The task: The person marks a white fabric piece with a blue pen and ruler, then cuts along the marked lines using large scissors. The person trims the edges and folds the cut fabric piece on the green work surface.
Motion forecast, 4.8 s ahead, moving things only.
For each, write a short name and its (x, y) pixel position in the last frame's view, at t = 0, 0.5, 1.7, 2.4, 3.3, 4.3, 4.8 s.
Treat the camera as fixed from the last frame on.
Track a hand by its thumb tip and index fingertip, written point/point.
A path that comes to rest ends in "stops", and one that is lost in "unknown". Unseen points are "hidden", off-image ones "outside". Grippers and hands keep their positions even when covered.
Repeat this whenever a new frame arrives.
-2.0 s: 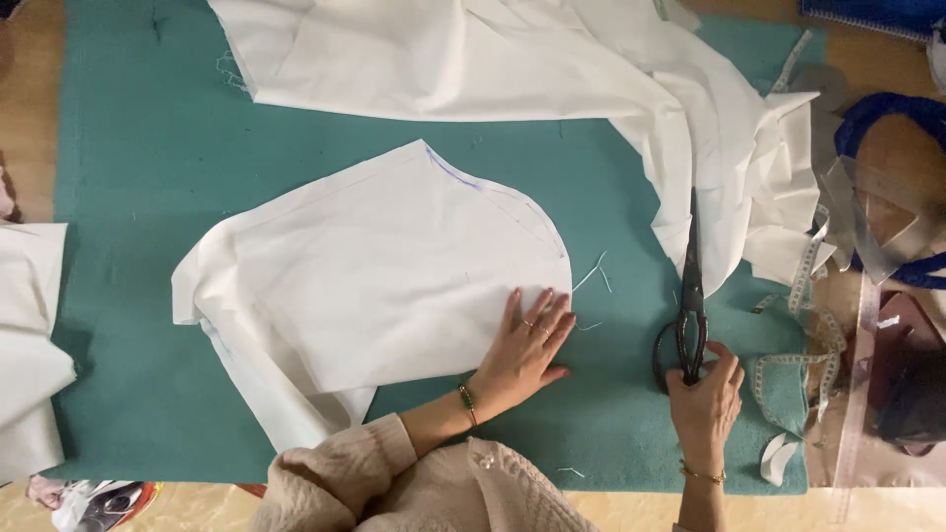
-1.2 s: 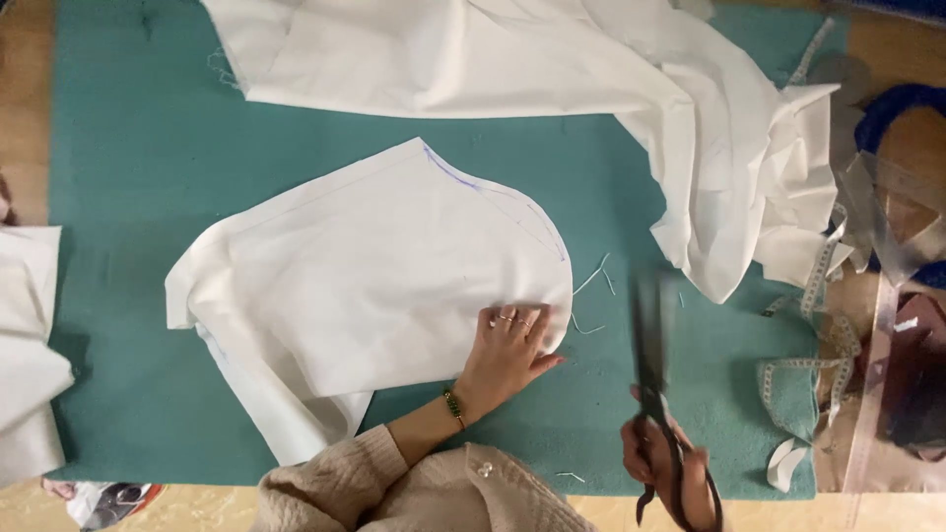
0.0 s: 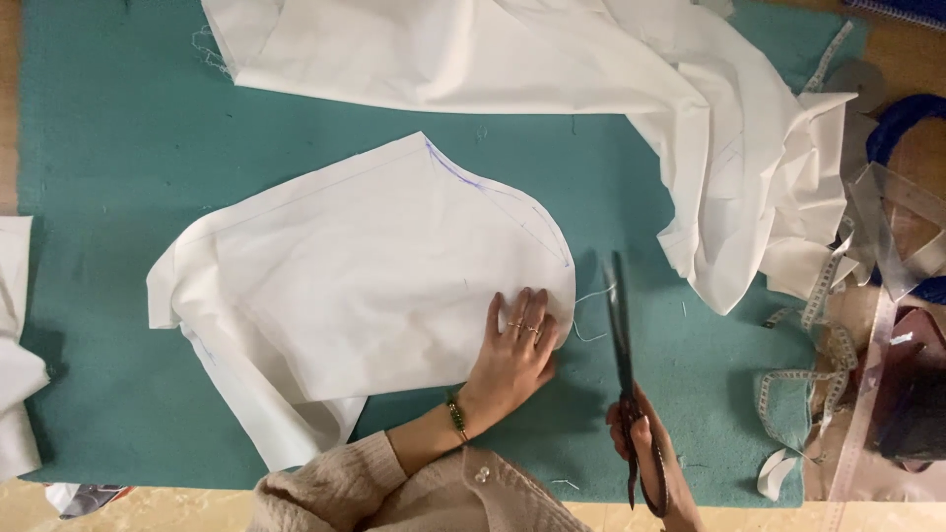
large black scissors: (627, 384) (619, 405) (620, 361) (619, 338) (624, 305) (623, 260) (609, 238)
left hand: (551, 361)/(549, 318) (543, 330)/(547, 316) stops
right hand: (635, 415)/(602, 403) (642, 436)/(601, 407) (626, 392)/(610, 395) (630, 375)/(612, 334) (636, 337)/(613, 306) (642, 290)/(616, 258) (636, 267)/(607, 236)

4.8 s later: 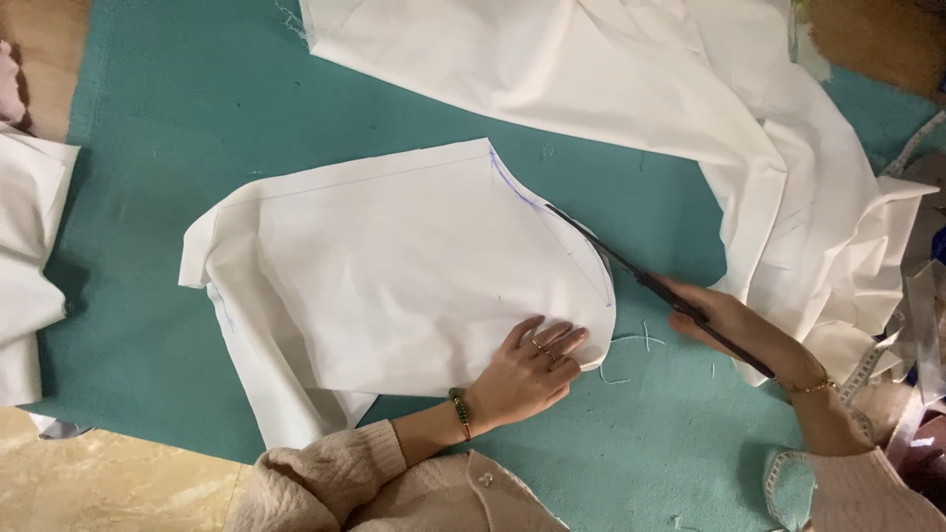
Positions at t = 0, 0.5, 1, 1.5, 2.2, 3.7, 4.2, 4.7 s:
large black scissors: (650, 282) (648, 278) (633, 271) (620, 267) (609, 269) (688, 390) stops
white fabric sleeve piece with blue markings: (405, 275) (406, 276) (405, 275) (404, 275) (402, 275) (395, 290) (389, 306) (395, 302)
left hand: (574, 369)/(565, 368) (574, 371)/(570, 367) (573, 373)/(572, 366) (568, 364)/(566, 368) (567, 363)/(565, 368) (337, 415)/(309, 391) (232, 221)/(185, 189) (324, 187)/(331, 166)
right hand: (673, 319)/(648, 280) (667, 311)/(643, 277) (649, 305)/(632, 266) (625, 298)/(616, 261) (606, 290)/(598, 265) (653, 435)/(685, 413) (529, 383)/(553, 372) (604, 365)/(617, 376)

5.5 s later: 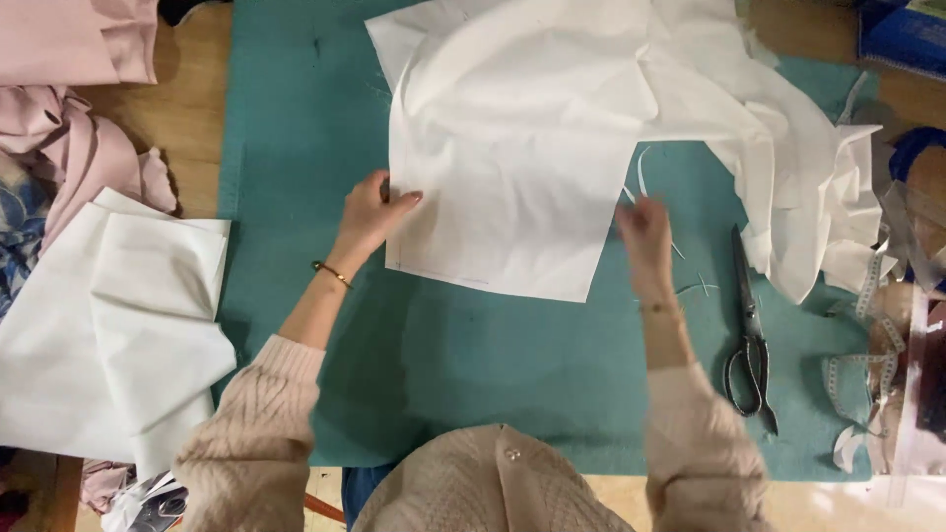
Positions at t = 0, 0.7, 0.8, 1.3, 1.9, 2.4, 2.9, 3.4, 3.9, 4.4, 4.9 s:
large black scissors: (749, 325) (749, 325) (749, 325) (749, 325) (748, 366) (694, 519) (590, 519) (577, 499) (569, 476) (573, 475) (571, 460)
white fabric sleeve piece with blue markings: (514, 163) (521, 193) (519, 219) (514, 234) (522, 254) (517, 255) (516, 249) (507, 251) stops
left hand: (419, 195)/(397, 188) (417, 262)/(404, 270) (423, 304)/(410, 300) (434, 372)/(414, 353) (491, 414)/(517, 401) stops
right hand: (619, 210)/(640, 200) (598, 311)/(626, 291) (608, 336)/(632, 315) (762, 413)/(784, 398) (736, 431)/(737, 420) outside/(664, 496) outside/(564, 514) outside outside/(535, 505) (568, 497)/(547, 484) (565, 478)/(546, 482)

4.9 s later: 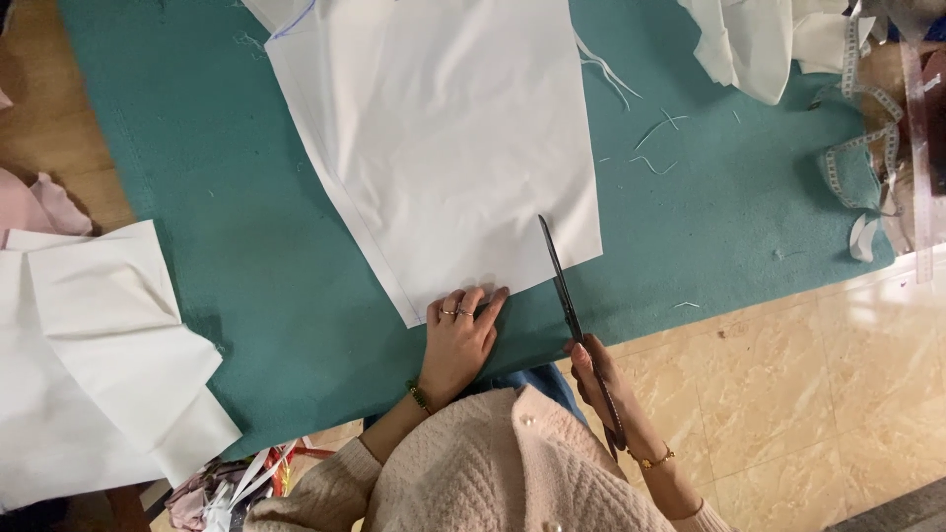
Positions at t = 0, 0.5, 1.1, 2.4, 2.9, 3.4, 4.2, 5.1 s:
large black scissors: (575, 328) (573, 328) (582, 354) (703, 217) (730, 29) stops
white fabric sleeve piece with blue markings: (443, 145) (444, 144) (450, 143) (453, 126) (450, 123) (429, 232) (409, 269) (387, 259)
left hand: (489, 317)/(503, 290) (489, 317)/(503, 291) (491, 319)/(501, 302) (418, 288)/(367, 275) (433, 295)/(426, 309) (239, 390)/(245, 392) (228, 347)/(163, 361) (567, 198)/(553, 146)
right hand: (576, 347)/(563, 359) (574, 347)/(562, 360) (601, 358)/(570, 365) (675, 228)/(697, 196) (572, 172)/(593, 160) (544, 301)/(544, 312) (557, 301)/(584, 307) (899, 213)/(894, 215)

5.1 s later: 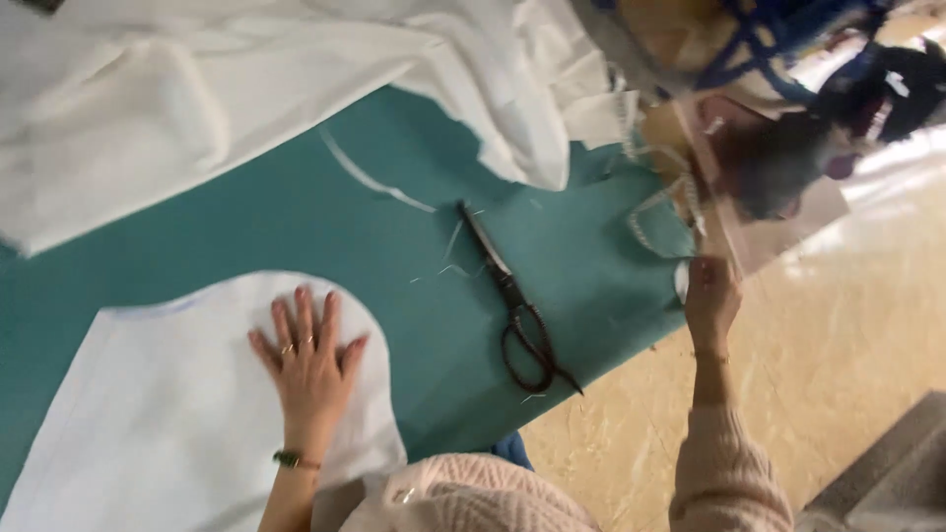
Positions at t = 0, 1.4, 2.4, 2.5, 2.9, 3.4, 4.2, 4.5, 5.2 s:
white fabric sleeve piece with blue markings: (200, 414) (200, 414) (182, 469) (184, 467) (181, 459) (180, 460) (170, 464) stops
blue pen: hidden (403, 317) (404, 285) (406, 285) (381, 280) (383, 282) (352, 302) stops
left hand: (363, 339)/(332, 295) (254, 369)/(203, 346) (317, 302)/(319, 286) (320, 301)/(323, 282) (321, 293)/(318, 287) (316, 294)/(315, 293) (304, 297)/(306, 296) (307, 298)/(310, 292) (314, 300)/(314, 292)
right hand: (696, 263)/(695, 264) (415, 286)/(416, 300) (402, 287)/(392, 284) (401, 284)/(393, 285) (366, 281)/(368, 286) (368, 282)/(370, 287) (335, 312)/(334, 312) (331, 317)/(332, 317) (328, 317)/(328, 316)

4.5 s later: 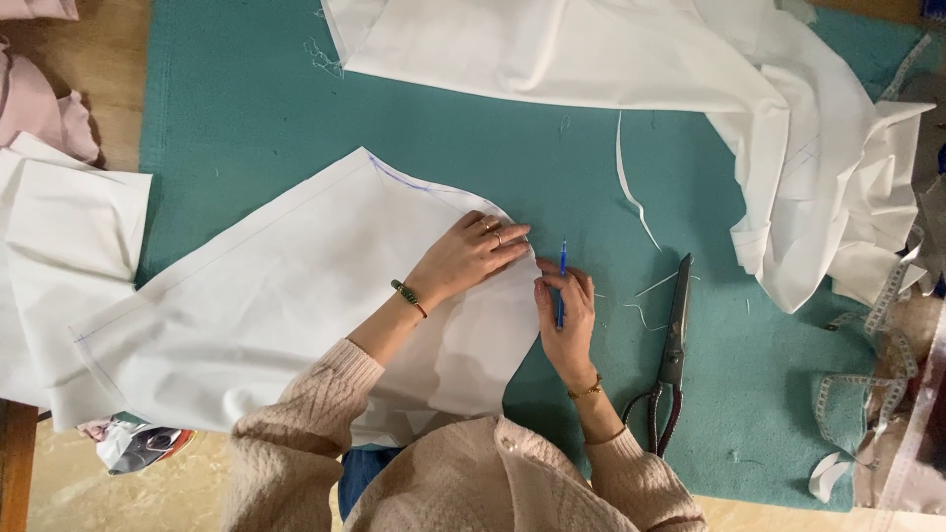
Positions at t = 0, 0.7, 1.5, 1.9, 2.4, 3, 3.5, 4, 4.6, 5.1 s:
white fabric sleeve piece with blue markings: (328, 300) (324, 299) (326, 298) (328, 297) (327, 298) (327, 297) (327, 299) (347, 326) (352, 319) (317, 343)
blue pen: (562, 285) (558, 285) (568, 272) (566, 273) (565, 274) (565, 274) (582, 276) (544, 310) (611, 304) (604, 333)
left hand: (521, 250)/(526, 247) (519, 254)/(524, 248) (520, 254)/(521, 252) (516, 256)/(523, 252) (517, 255)/(524, 252) (516, 255)/(523, 252) (512, 254)/(515, 251) (377, 335)/(359, 298) (179, 406)/(101, 425) (171, 436)/(186, 427)
right hand: (538, 283)/(537, 283) (538, 282)/(535, 280) (567, 264)/(559, 268) (563, 264)/(557, 268) (562, 264)/(558, 268) (562, 265)/(557, 269) (581, 265)/(570, 264) (517, 297)/(532, 305) (615, 319)/(603, 297) (523, 295)/(550, 268)

